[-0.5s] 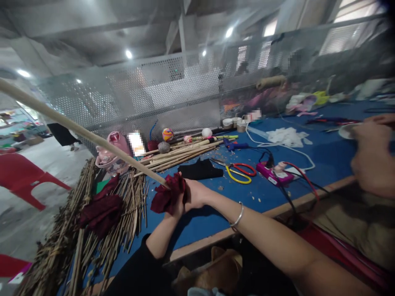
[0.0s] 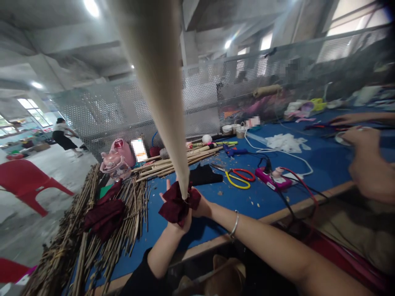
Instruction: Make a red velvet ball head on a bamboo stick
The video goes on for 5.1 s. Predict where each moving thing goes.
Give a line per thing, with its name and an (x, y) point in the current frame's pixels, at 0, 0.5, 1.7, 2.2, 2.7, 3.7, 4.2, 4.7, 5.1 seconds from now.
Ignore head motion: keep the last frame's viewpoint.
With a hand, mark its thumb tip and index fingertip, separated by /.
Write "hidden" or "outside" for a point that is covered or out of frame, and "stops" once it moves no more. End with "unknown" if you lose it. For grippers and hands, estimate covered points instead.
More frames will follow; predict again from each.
red velvet ball on bamboo stick: (178, 192) (184, 183) (183, 195) (171, 189) (182, 189) (182, 194) (175, 191) (185, 191) (190, 184)

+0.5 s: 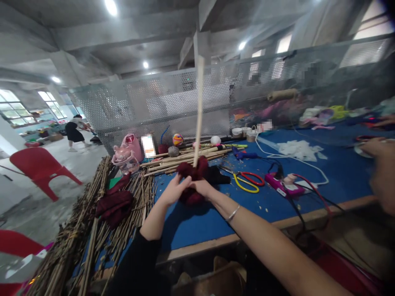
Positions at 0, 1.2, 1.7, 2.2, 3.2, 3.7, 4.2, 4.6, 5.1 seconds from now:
red velvet ball on bamboo stick: (193, 181) (192, 192) (179, 186) (191, 187) (191, 191) (183, 187) (193, 189) (199, 182) (200, 179)
left hand: (192, 179)/(192, 171) (201, 200)/(202, 191) (185, 181)/(186, 179) (194, 178)/(192, 174) (202, 190)/(197, 179) (197, 185)/(192, 176) (207, 188)/(205, 181) (201, 177)/(199, 171) (204, 199)/(195, 183)

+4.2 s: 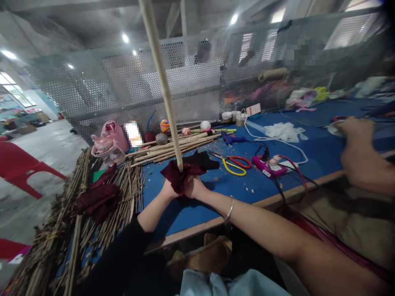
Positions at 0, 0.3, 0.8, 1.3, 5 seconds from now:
red velvet ball on bamboo stick: (182, 177) (188, 170) (189, 166) (192, 166) (177, 182)
left hand: (196, 176)/(194, 168) (189, 165)/(188, 158) (193, 186)/(184, 171) (179, 175)/(173, 160) unknown
right hand: (174, 180)/(171, 179) (178, 169)/(177, 170) (179, 169)/(183, 171) (184, 156)/(182, 165) (181, 202)/(173, 185)

